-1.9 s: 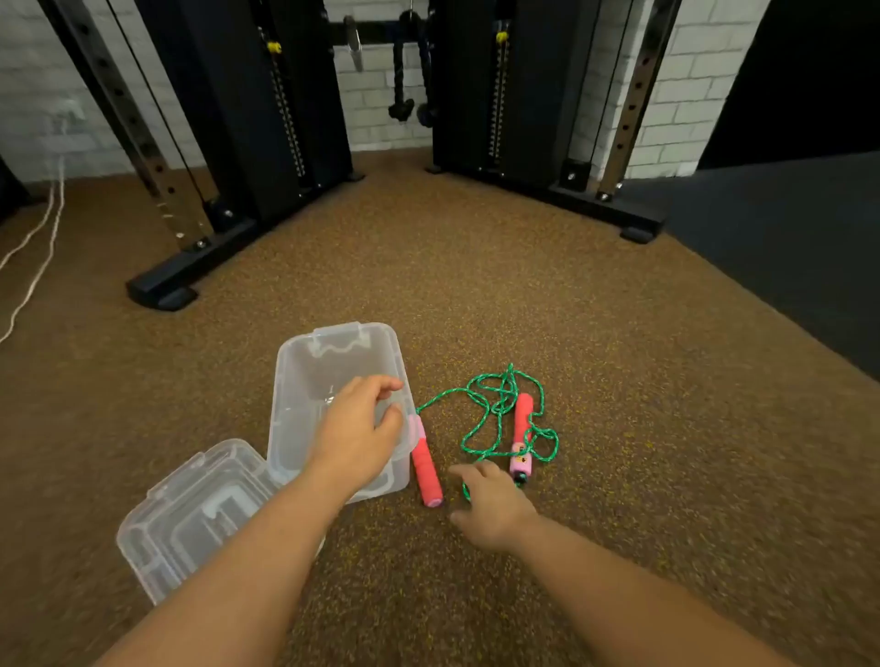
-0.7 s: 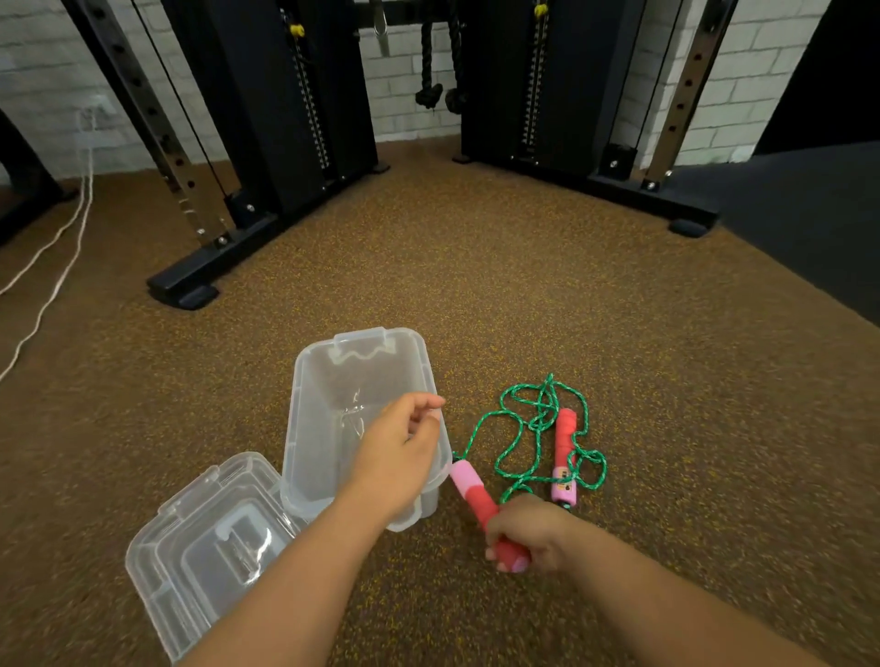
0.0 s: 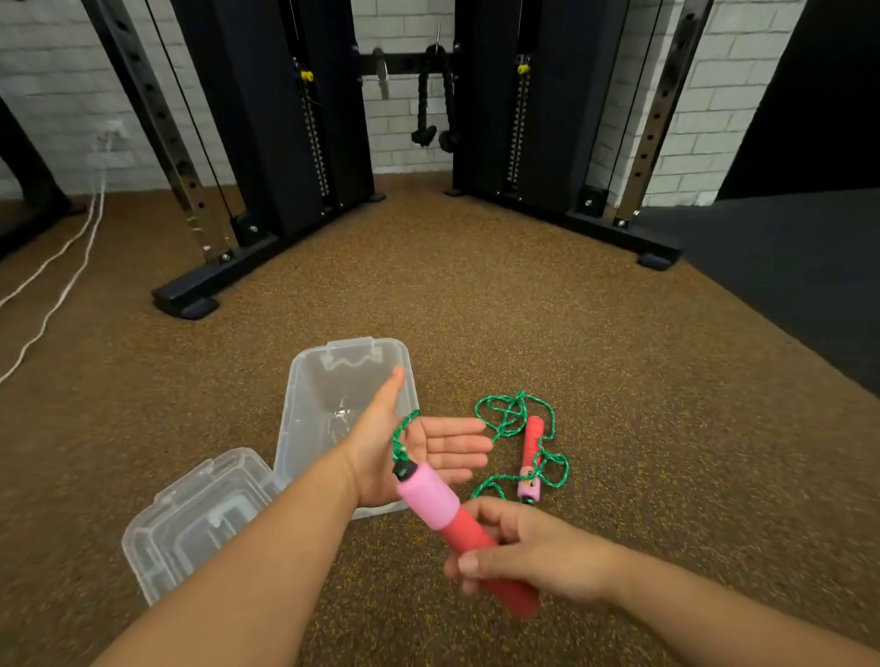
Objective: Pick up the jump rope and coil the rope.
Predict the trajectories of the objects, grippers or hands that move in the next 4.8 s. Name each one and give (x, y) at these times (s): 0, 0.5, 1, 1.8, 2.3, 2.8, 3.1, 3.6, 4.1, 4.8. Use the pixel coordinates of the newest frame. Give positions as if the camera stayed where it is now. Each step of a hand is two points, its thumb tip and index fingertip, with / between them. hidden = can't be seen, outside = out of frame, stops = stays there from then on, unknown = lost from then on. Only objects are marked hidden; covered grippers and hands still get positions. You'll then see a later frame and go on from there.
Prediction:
green jump rope with red and pink handles: (454, 502) (432, 503) (410, 489) (394, 467) (407, 483) (387, 454) (387, 453) (396, 474) (375, 454) (381, 425)
left hand: (407, 366)/(487, 435) (441, 396)/(487, 422) (461, 426)/(500, 468) (402, 377)/(452, 403) (429, 377)/(481, 510) (394, 370)/(439, 385) (370, 361)/(439, 402) (436, 388)/(473, 492) (404, 381)/(402, 418) (374, 340)/(424, 359)
right hand: (459, 567)/(448, 534) (439, 613)/(430, 588) (466, 485)/(456, 423) (402, 509)/(410, 522) (449, 402)/(451, 417) (413, 498)/(408, 525) (399, 505)/(401, 524) (433, 394)/(446, 411) (447, 466)/(433, 451) (398, 482)/(402, 506)

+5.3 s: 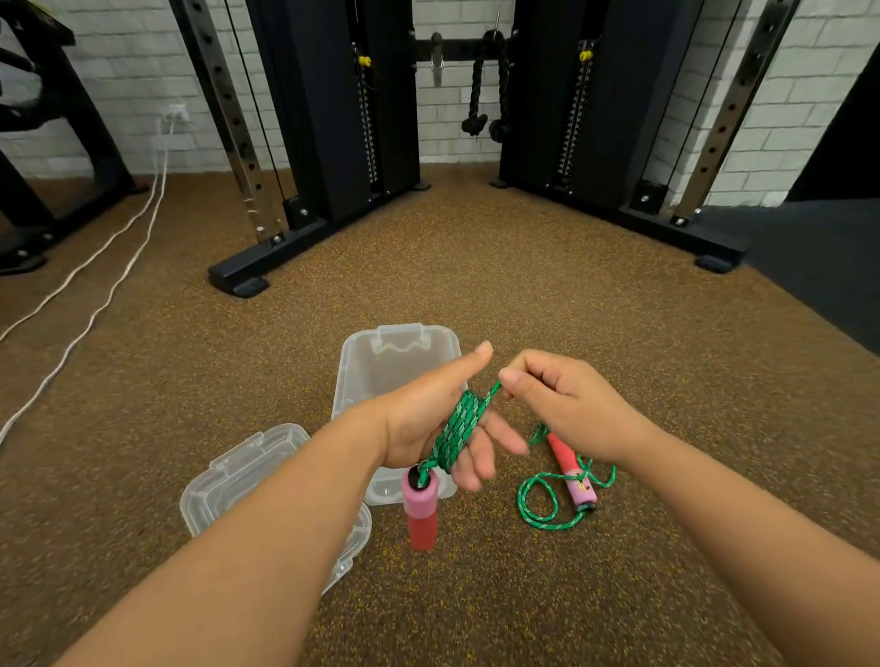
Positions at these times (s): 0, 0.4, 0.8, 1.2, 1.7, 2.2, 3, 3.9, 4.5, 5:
green jump rope with red and pink handles: (458, 435) (436, 423) (433, 421) (422, 419) (428, 414) (446, 407) (440, 398) (450, 444) (432, 385) (450, 427)
left hand: (493, 355)/(516, 458) (469, 358)/(453, 391) (460, 347)/(446, 379) (449, 343)/(436, 375) (454, 335)/(462, 365) (445, 319)/(510, 393) (455, 326)/(493, 334) (503, 391)/(541, 439) (434, 299)/(481, 330) (495, 354)/(522, 448)
right hand: (501, 375)/(507, 398) (522, 397)/(488, 434) (546, 402)/(520, 427) (597, 450)/(585, 432) (471, 415)/(456, 433) (465, 398)/(461, 428) (476, 441)/(474, 470) (494, 347)/(495, 374) (446, 450)/(448, 478) (501, 331)/(498, 364)

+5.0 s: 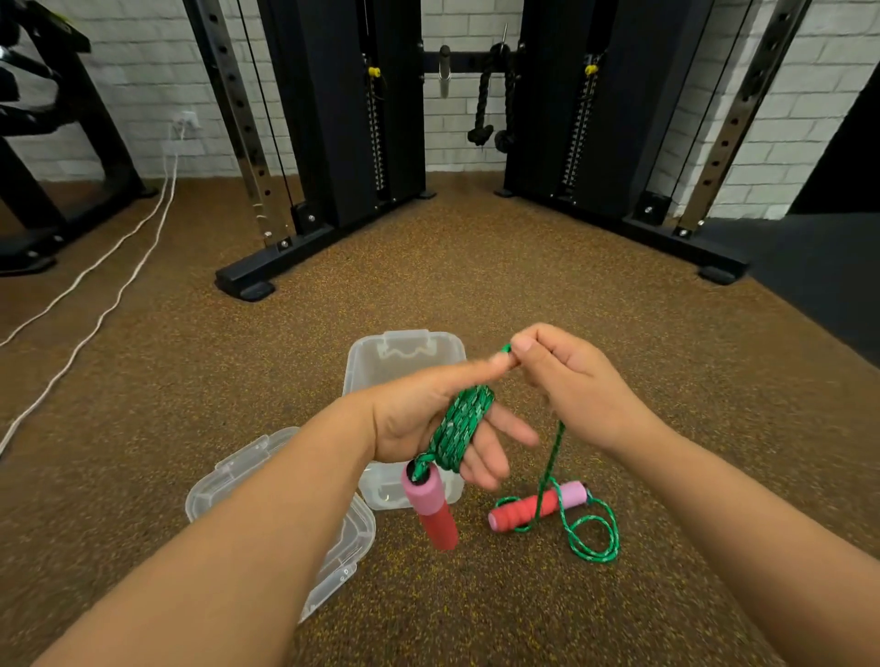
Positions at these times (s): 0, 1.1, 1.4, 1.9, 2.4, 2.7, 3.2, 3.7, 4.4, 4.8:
green jump rope with red and pink handles: (461, 432) (450, 407) (449, 431) (437, 377) (436, 368) (454, 389) (454, 417) (424, 353) (470, 404) (455, 369)
left hand: (506, 360)/(531, 453) (452, 318)/(510, 412) (499, 361)/(523, 444) (440, 296)/(477, 308) (429, 303)/(452, 311) (451, 307)/(495, 358) (506, 336)/(534, 377) (428, 272)/(457, 284) (506, 311)/(547, 416) (477, 288)/(517, 308)
right hand: (511, 338)/(508, 370) (511, 349)/(499, 382) (509, 333)/(500, 365) (467, 434)/(462, 465) (454, 457)/(460, 483) (472, 396)/(461, 427) (509, 345)/(500, 379) (458, 430)/(449, 443) (514, 314)/(506, 344) (490, 399)/(486, 437)

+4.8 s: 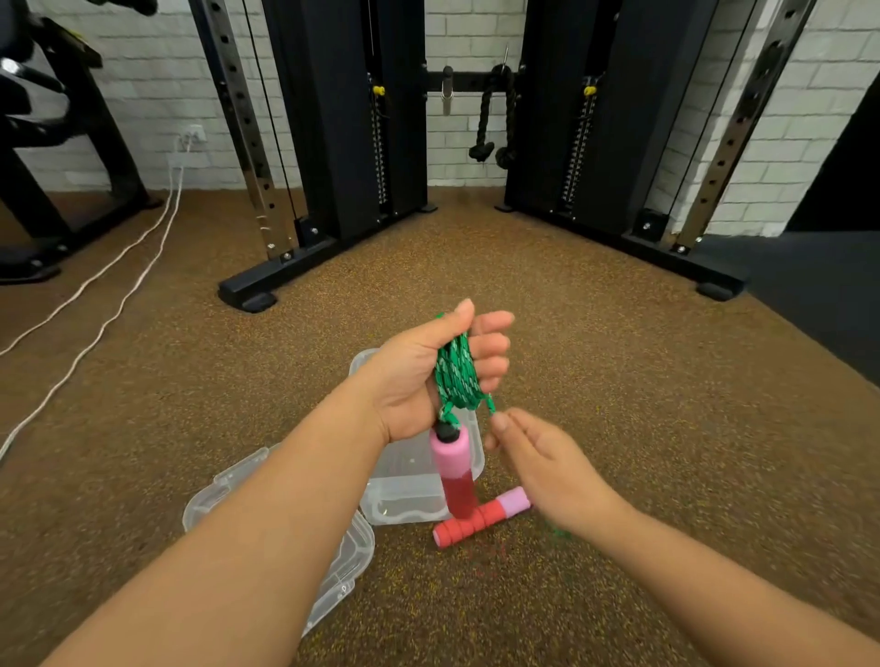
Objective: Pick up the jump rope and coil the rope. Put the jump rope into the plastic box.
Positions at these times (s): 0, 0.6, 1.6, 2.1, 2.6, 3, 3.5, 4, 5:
green jump rope with red and pink handles: (458, 385) (465, 393) (449, 338) (475, 384) (473, 424) (471, 431) (494, 425) (493, 385) (398, 377)
left hand: (480, 306)/(519, 326) (462, 294)/(521, 396) (437, 253)/(476, 260) (497, 289)/(516, 406) (524, 337)/(491, 388) (512, 330)/(488, 378) (517, 451)/(536, 436) (491, 350)/(498, 341) (405, 335)/(418, 338)
right hand: (492, 416)/(488, 453) (489, 381)/(480, 419) (498, 413)/(491, 452) (538, 339)/(528, 380) (521, 348)/(509, 367) (483, 398)/(461, 382) (499, 432)/(485, 410) (496, 373)/(490, 344) (488, 482)/(473, 484)

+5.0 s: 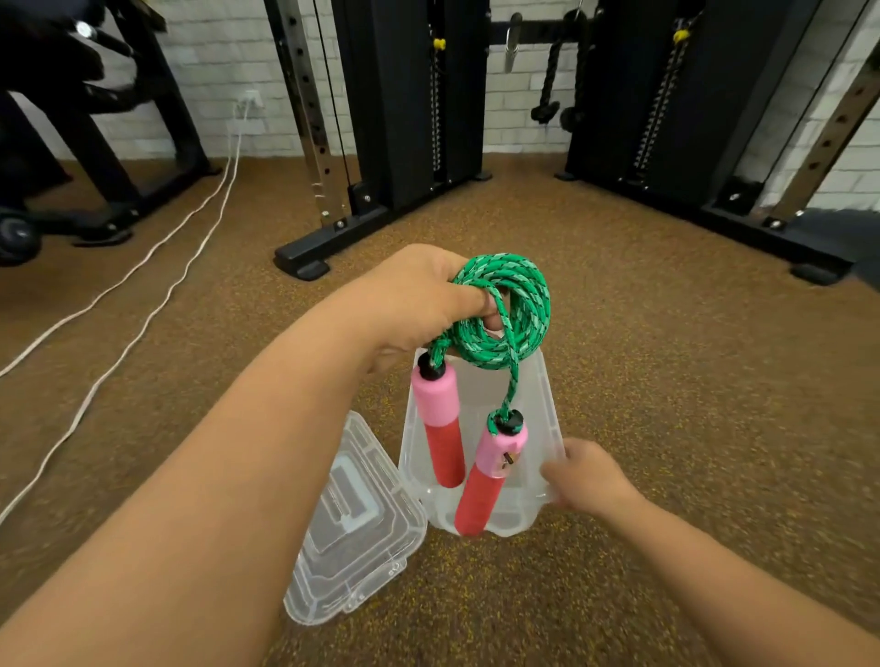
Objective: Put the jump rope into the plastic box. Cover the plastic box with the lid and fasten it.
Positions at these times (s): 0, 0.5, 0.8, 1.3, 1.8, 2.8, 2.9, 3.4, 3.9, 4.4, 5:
green jump rope with red and pink handles: (488, 358) (552, 361) (544, 372) (525, 417) (505, 448) (515, 522) (513, 525) (510, 516) (500, 507) stops
clear plastic box: (478, 437) (512, 506) stops
clear plastic lid with white handle: (351, 520) (351, 520) (351, 520) (351, 520) (351, 520) (351, 520) (351, 520) (351, 520) (351, 520) (284, 515) (263, 486)
left hand: (485, 309)/(498, 314) (551, 318)/(564, 322) (545, 332)/(560, 339) (538, 381)/(533, 380) (513, 390)/(513, 388) (507, 462)/(498, 451) (513, 477)/(494, 441) (492, 482)/(479, 435) (328, 430)/(346, 394) (309, 618)/(325, 576) (290, 528)/(292, 533)
right hand: (554, 472)/(537, 473) (588, 505)/(577, 435) (496, 497)/(501, 429) (479, 491)/(485, 465) (472, 503)/(475, 504) (526, 498)/(523, 487) (526, 513)/(524, 492) (518, 505)/(517, 502) (383, 459)/(364, 433) (353, 572)/(329, 535) (347, 542)/(319, 497)

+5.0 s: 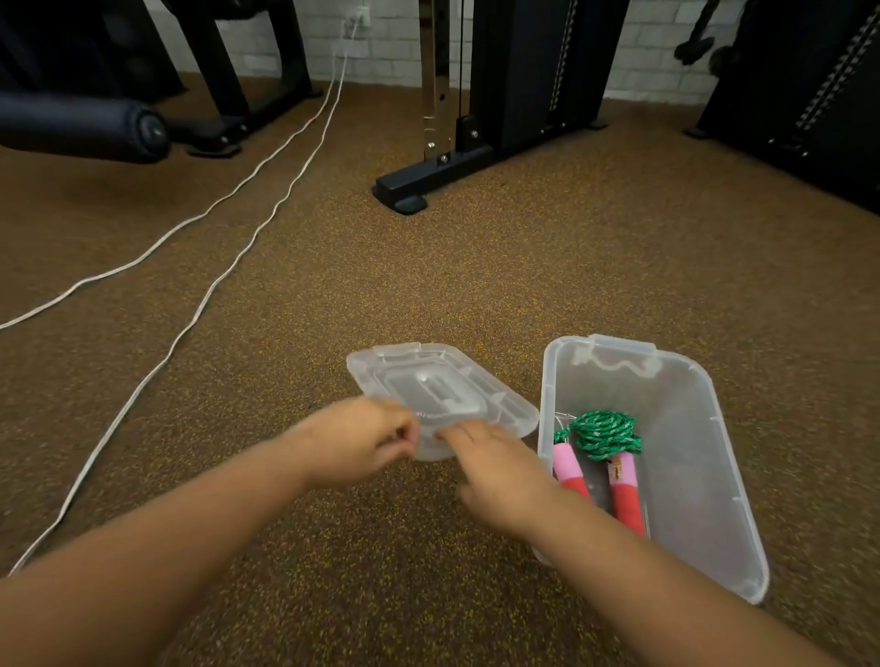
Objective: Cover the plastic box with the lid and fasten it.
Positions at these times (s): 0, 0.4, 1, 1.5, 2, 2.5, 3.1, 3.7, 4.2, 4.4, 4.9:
clear plastic lid with white handle: (440, 395) (439, 337) (611, 313) (672, 362) (641, 453) (637, 455) (646, 459) (651, 463) (656, 463) stops
left hand: (413, 444)/(412, 450) (392, 286)/(335, 250) (530, 337)/(528, 326) (592, 369)/(587, 358) (566, 440)/(563, 444) (572, 443)/(554, 432) (599, 448)/(608, 397) (635, 637)/(679, 477) (657, 625)/(681, 477) (649, 629)/(677, 479) (678, 541)/(657, 434)
right hand: (462, 471)/(435, 422) (503, 349)/(501, 330) (705, 366)/(684, 335) (794, 370)/(752, 360) (740, 477)/(746, 511) (727, 480)/(718, 482) (743, 483)/(712, 502) (727, 552)/(725, 555) (710, 650)/(684, 510) (712, 642)/(685, 521) (715, 547)/(683, 460)

